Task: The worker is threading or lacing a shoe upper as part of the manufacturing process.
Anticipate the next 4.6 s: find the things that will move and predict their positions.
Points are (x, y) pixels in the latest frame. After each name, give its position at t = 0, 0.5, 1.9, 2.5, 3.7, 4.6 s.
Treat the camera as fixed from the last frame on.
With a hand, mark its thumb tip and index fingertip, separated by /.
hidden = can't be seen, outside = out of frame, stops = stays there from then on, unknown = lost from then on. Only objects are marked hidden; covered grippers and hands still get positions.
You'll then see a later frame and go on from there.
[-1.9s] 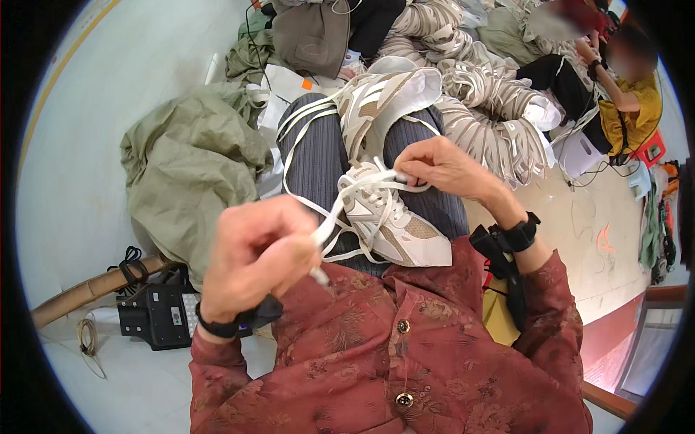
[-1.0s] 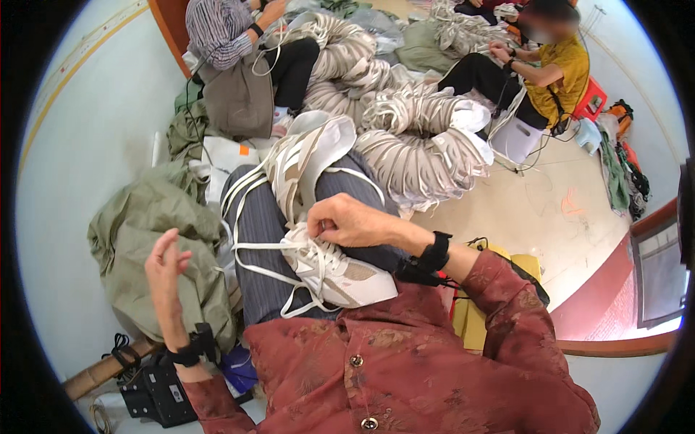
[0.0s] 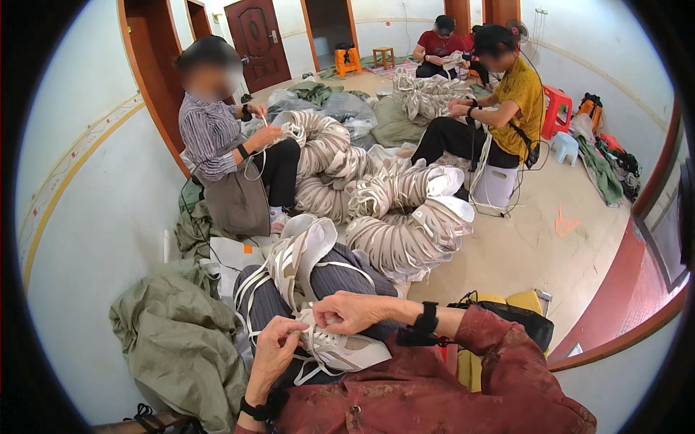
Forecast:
flat white shoelace: (320, 337) (333, 312) (325, 329) (320, 333) (331, 329) (328, 333)
left hand: (298, 332)/(305, 328) (297, 331)/(304, 329) (297, 329)/(306, 328) (300, 333)/(304, 328) (310, 319)/(313, 312) (315, 315)/(317, 307)
right hand: (330, 331)/(326, 326) (356, 276)/(350, 276) (323, 303)/(321, 304) (327, 320)/(319, 321) (334, 320)/(320, 324) (332, 316)/(320, 327)

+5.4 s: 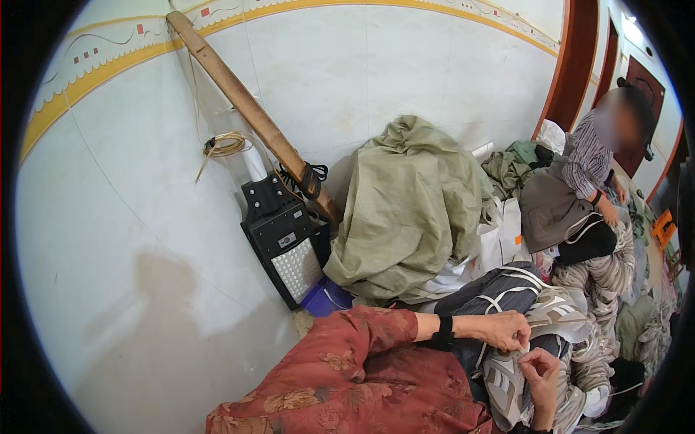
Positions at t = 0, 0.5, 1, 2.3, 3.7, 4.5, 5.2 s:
white and beige shoe upper: (504, 385) (499, 379) (489, 378) (507, 384) (494, 382) stops
flat white shoelace: (516, 368) (519, 356) (499, 358) (604, 378) (501, 362) (501, 366) (542, 360)
left hand: (514, 348)/(518, 346) (507, 346)/(511, 344) (495, 332)/(500, 333) (514, 358)/(524, 357) (507, 355)/(516, 345) (491, 358)/(497, 346) (493, 360)/(493, 348)
right hand: (521, 365)/(522, 364) (535, 365)/(536, 357) (507, 351)/(507, 346) unknown

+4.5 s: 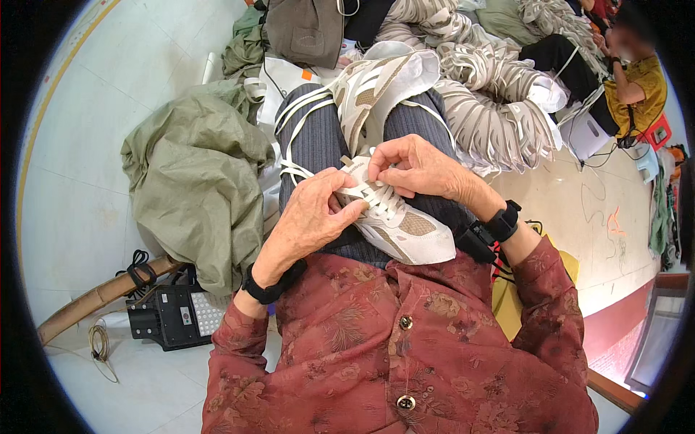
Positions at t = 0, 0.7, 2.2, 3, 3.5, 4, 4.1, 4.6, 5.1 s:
white and beige shoe upper: (397, 221) (401, 216) (402, 218) (405, 212) (402, 211) (403, 214) (400, 214) (400, 220) (406, 207)
flat white shoelace: (381, 196) (421, 138) (384, 197) (397, 184) (426, 182) (384, 196) (380, 197) (375, 205) (387, 191)
left hand: (360, 205)/(351, 189) (363, 205)/(352, 193) (365, 202)/(361, 196) (367, 203)/(363, 199) (365, 203)/(360, 200) (363, 204)/(360, 196) (360, 202)/(358, 191) stops
right hand: (383, 181)/(375, 183) (527, 38)/(510, 25) (393, 179)/(383, 177) (423, 175)/(437, 172) (535, 132)/(536, 126) (387, 180)/(377, 174) (382, 186)/(369, 181) (375, 194)/(367, 192) (417, 178)/(410, 174)

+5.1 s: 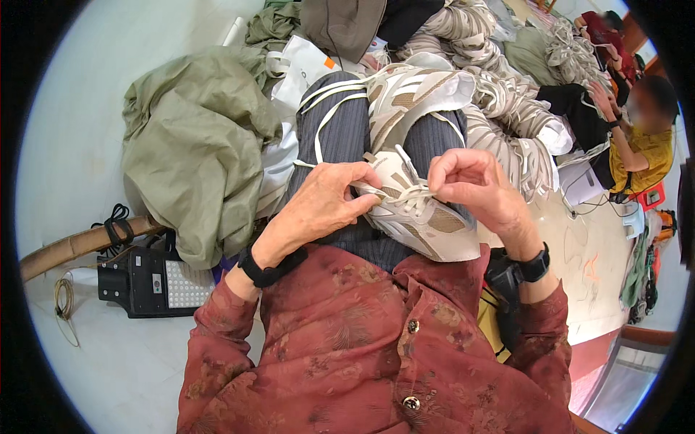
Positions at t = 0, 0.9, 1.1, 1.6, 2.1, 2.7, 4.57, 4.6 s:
flat white shoelace: (412, 196) (437, 179) (440, 174) (407, 201) (424, 177) (465, 206) (414, 201) (415, 199)
left hand: (373, 196)/(373, 186) (373, 196)/(374, 190) (373, 196)/(375, 189) (372, 197)/(375, 189) (382, 209)/(381, 194) (387, 213)/(384, 202) (388, 214)/(385, 210) (388, 214)/(385, 210)
right hand: (442, 190)/(438, 185) (606, 108)/(593, 85) (517, 135)/(512, 120) (414, 191)/(414, 184) (477, 111)/(468, 104) (604, 52)/(591, 23) (436, 199)/(436, 194) (437, 198)/(439, 194)

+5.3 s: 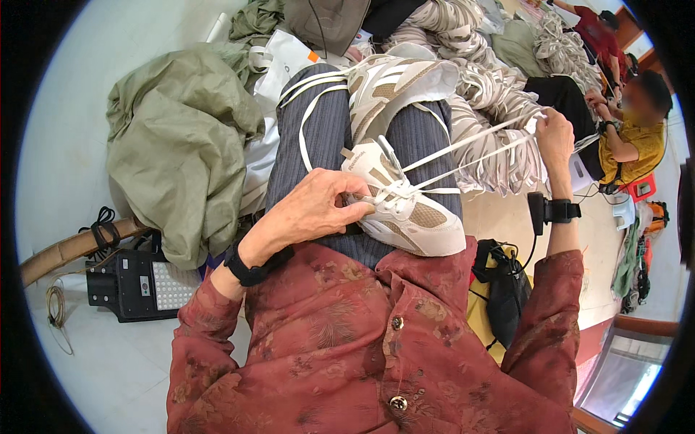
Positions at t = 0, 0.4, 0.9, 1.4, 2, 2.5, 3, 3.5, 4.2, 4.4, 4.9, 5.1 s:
white and beige shoe upper: (404, 208) (403, 207) (405, 211) (395, 219) (387, 223) (392, 218) (388, 217) (369, 171) (373, 213) (378, 221) (373, 163) (379, 159)
flat white shoelace: (430, 178) (412, 186) (397, 187) (361, 189) (359, 190) (361, 184) (364, 190) (432, 186) (441, 186) (441, 186) (472, 194) (542, 205)
left hand: (371, 208)/(365, 205) (368, 208)/(364, 207) (366, 206)/(366, 203) (353, 188)/(359, 182) (361, 189)/(365, 183) (361, 188)/(367, 183) (357, 190)/(361, 188) (344, 190)/(347, 186) (347, 190)/(349, 187) (345, 193)/(347, 191) (352, 185)/(357, 180) (351, 188)/(350, 190)
right hand: (541, 120)/(542, 113) (543, 152)/(542, 151) (426, 189)/(424, 189) (381, 200)/(381, 195) (379, 201)/(381, 196) (381, 197)/(385, 195) (388, 204)/(383, 197) (369, 206)/(353, 204) (375, 212)/(376, 208) (377, 220)/(373, 217) (391, 273)/(383, 268) (459, 360)/(442, 362)

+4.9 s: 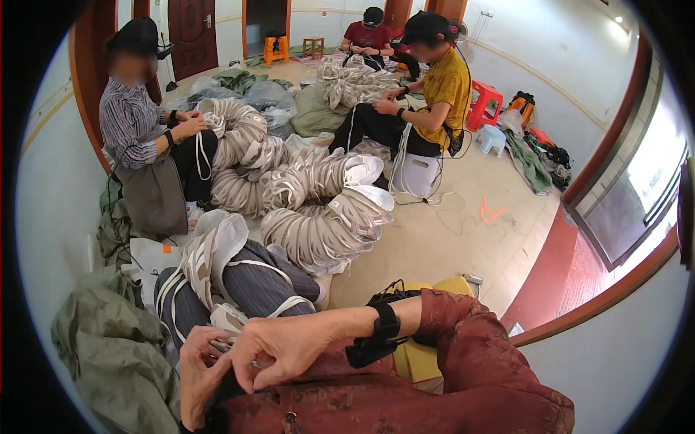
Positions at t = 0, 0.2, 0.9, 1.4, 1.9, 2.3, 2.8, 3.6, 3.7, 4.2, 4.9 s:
white and beige shoe upper: (232, 322) (228, 321) (265, 340) (265, 340) (265, 340) (270, 341) (275, 343) (261, 345) stops
flat white shoelace: (287, 305) (282, 303) (186, 356) (186, 247) (248, 316) (257, 326) (222, 297) (230, 332) (231, 330) (232, 336) (234, 336)
right hand: (264, 391)/(260, 391) (259, 426)/(256, 430) (241, 340)/(226, 341) (236, 253)/(223, 252) (267, 297)/(261, 295) (272, 315)/(271, 312) (221, 279)/(214, 268) (255, 335)/(248, 335) (258, 333)/(250, 333) (252, 330)/(246, 331) (263, 337)/(258, 340)

